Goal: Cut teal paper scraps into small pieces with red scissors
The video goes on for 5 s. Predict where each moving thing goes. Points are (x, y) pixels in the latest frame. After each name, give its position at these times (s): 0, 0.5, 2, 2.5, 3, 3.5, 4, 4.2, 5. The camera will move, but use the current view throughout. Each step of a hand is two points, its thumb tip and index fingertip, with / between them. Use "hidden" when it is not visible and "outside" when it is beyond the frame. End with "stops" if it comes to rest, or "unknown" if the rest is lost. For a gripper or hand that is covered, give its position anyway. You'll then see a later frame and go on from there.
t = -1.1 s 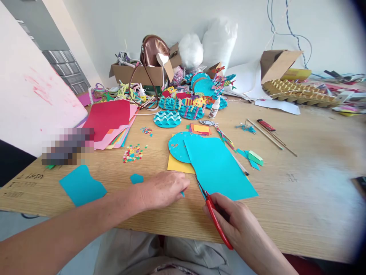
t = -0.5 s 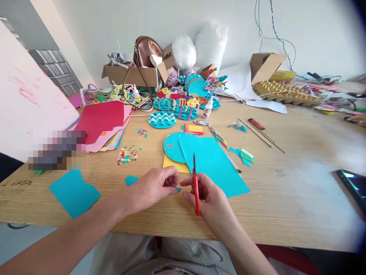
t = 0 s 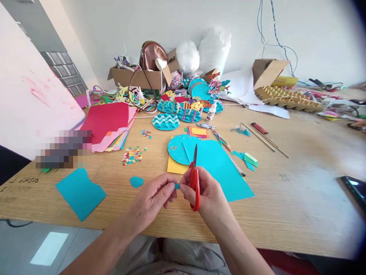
red-handled scissors: (195, 180) (181, 206) (180, 209) (181, 211) (182, 213) (183, 213) (184, 212) (184, 212) (194, 198)
small teal paper scrap: (177, 186) (163, 177) (170, 180) (171, 181) (171, 182) (170, 183) (170, 183) (169, 183) (151, 180)
left hand: (175, 183)/(180, 190) (164, 177)/(165, 185) (170, 181)/(172, 187) (169, 181)/(171, 191) (169, 182)/(171, 192) (169, 182)/(172, 190) (169, 182)/(171, 191) (170, 181)/(170, 191) (151, 179)/(150, 186)
right hand: (180, 185)/(186, 182) (174, 204)/(180, 210) (178, 204)/(181, 214) (178, 205)/(184, 218) (179, 206)/(185, 219) (180, 206)/(186, 221) (181, 206)/(188, 221) (181, 206)/(186, 220) (203, 199)/(200, 203)

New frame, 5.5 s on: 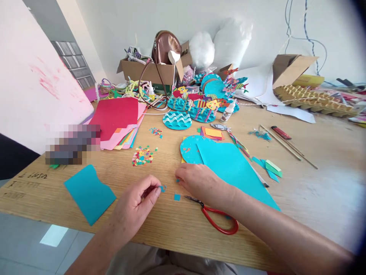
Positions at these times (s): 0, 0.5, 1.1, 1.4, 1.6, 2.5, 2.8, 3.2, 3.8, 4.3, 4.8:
red-handled scissors: (212, 214) (212, 214) (212, 214) (212, 214) (212, 214) (212, 214) (212, 214) (214, 212) (211, 193) (197, 190) (200, 192)
small teal paper scrap: (162, 189) (159, 189) (159, 190) (160, 189) (161, 189) (159, 188) (150, 178) (145, 167) (176, 182) (182, 189) (185, 195)
tiny teal paper cutout: (178, 180) (168, 155) (159, 133) (158, 132) (158, 132) hidden hidden hidden hidden hidden hidden
left hand: (161, 189)/(160, 198) (157, 188)/(157, 198) (157, 189)/(158, 198) (157, 188)/(157, 199) (158, 189)/(157, 201) (156, 186)/(156, 195) (151, 174)/(151, 180) (146, 168)/(146, 174) (177, 181)/(177, 190) (181, 189)/(183, 200) (183, 192)/(184, 200)
right hand: (183, 179)/(181, 181) (181, 180)/(180, 182) (159, 140)/(160, 137) unknown

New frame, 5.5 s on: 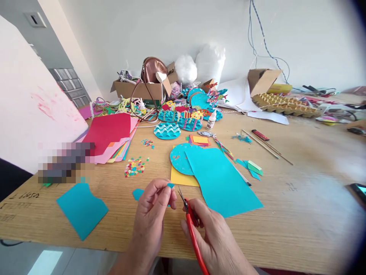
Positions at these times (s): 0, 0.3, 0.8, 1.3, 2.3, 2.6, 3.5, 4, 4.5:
small teal paper scrap: (170, 186) (173, 188) (175, 190) (175, 191) (173, 193) (172, 194) stops
left hand: (171, 186)/(173, 191) (173, 190)/(176, 193) (174, 193)/(179, 194) (175, 195)/(180, 198) (174, 194)/(176, 196) (174, 195)/(174, 196) (173, 194)/(172, 196) (172, 196)/(173, 197) (172, 197)/(174, 200)
right hand: (184, 217)/(190, 227) (182, 214)/(190, 225) (183, 214)/(188, 225) (184, 216)/(189, 228) (183, 220)/(192, 236) (182, 220)/(194, 237) (183, 223)/(196, 240) stops

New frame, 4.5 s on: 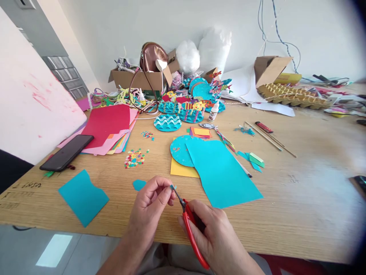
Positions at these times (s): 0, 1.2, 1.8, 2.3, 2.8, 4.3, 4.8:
red-handled scissors: (189, 219) (191, 221) (191, 222) (190, 221) (191, 222) (185, 191) (194, 187)
small teal paper scrap: (172, 187) (172, 189) (171, 189) (173, 190) (174, 191) (177, 196) (178, 195)
left hand: (171, 187)/(174, 190) (173, 188)/(173, 192) (172, 187)/(171, 193) (174, 189)/(176, 195) (176, 191)/(177, 197) (177, 197)/(177, 204) (178, 195)/(177, 204)
right hand: (183, 214)/(192, 229) (186, 214)/(197, 232) (186, 215)/(197, 232) (184, 216)/(196, 230) (186, 217)/(196, 230) (182, 196)/(183, 197) (177, 198)/(186, 191)

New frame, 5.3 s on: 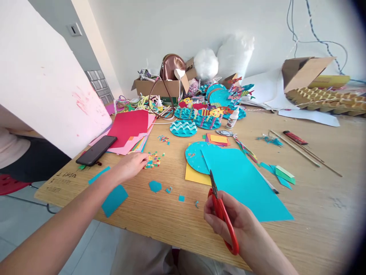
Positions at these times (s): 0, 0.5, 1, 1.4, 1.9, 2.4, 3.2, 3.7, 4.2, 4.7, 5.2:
red-handled scissors: (220, 210) (223, 208) (223, 210) (216, 201) (209, 197) (210, 199) (209, 222) (208, 225) (208, 226) (209, 229) (210, 232)
small teal paper square: (182, 199) (182, 199) (184, 198) (188, 199) (196, 199) (198, 197) (193, 189) (195, 192) (194, 194) stops
left hand: (146, 160)/(146, 166) (158, 174)/(161, 178) (180, 195)/(181, 199) (184, 193)/(186, 200) (190, 198)/(199, 202) (192, 196)/(192, 205) (191, 190)/(195, 198) (194, 193)/(199, 202) (194, 195)/(198, 204) (195, 195)/(197, 203) (192, 194)/(195, 203)
right hand: (204, 216)/(207, 213) (206, 213)/(209, 212) (207, 214)/(212, 215) (200, 202)/(204, 202) (197, 201)/(198, 199) (200, 200)/(202, 199) (201, 219)/(212, 229) (198, 215)/(206, 230) (199, 216)/(210, 235) (201, 220)/(213, 238) (202, 223)/(216, 241)

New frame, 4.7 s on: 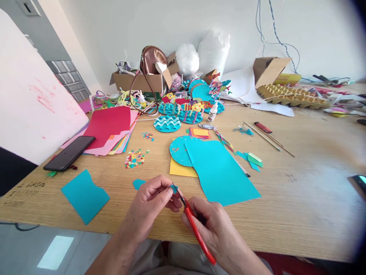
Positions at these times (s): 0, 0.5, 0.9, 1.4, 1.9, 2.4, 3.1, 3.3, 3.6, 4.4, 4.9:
red-handled scissors: (191, 218) (192, 220) (192, 221) (193, 224) (193, 223) (193, 223) (197, 217) (200, 220) (199, 201) (197, 185) (186, 214)
small teal paper square: (174, 189) (172, 190) (171, 189) (174, 193) (175, 193) (173, 192) (167, 190) (165, 189) (173, 192) (179, 190) (170, 184)
left hand: (176, 188)/(179, 196) (174, 188)/(177, 195) (173, 187)/(174, 194) (175, 190)/(178, 198) (176, 191)/(179, 199) (175, 189)/(175, 197) (167, 191)/(167, 194) (166, 187)/(166, 193) (174, 192)/(173, 197) (179, 190)/(180, 198) (169, 183)/(173, 191)
right hand: (183, 211)/(194, 226) (184, 214)/(197, 228) (184, 214)/(198, 229) (182, 216)/(195, 229) (183, 215)/(196, 231) (184, 217)/(198, 231) (179, 213)/(198, 228) (190, 210)/(195, 236) (185, 204)/(190, 207) (179, 188)/(187, 183) (177, 210)/(187, 220)

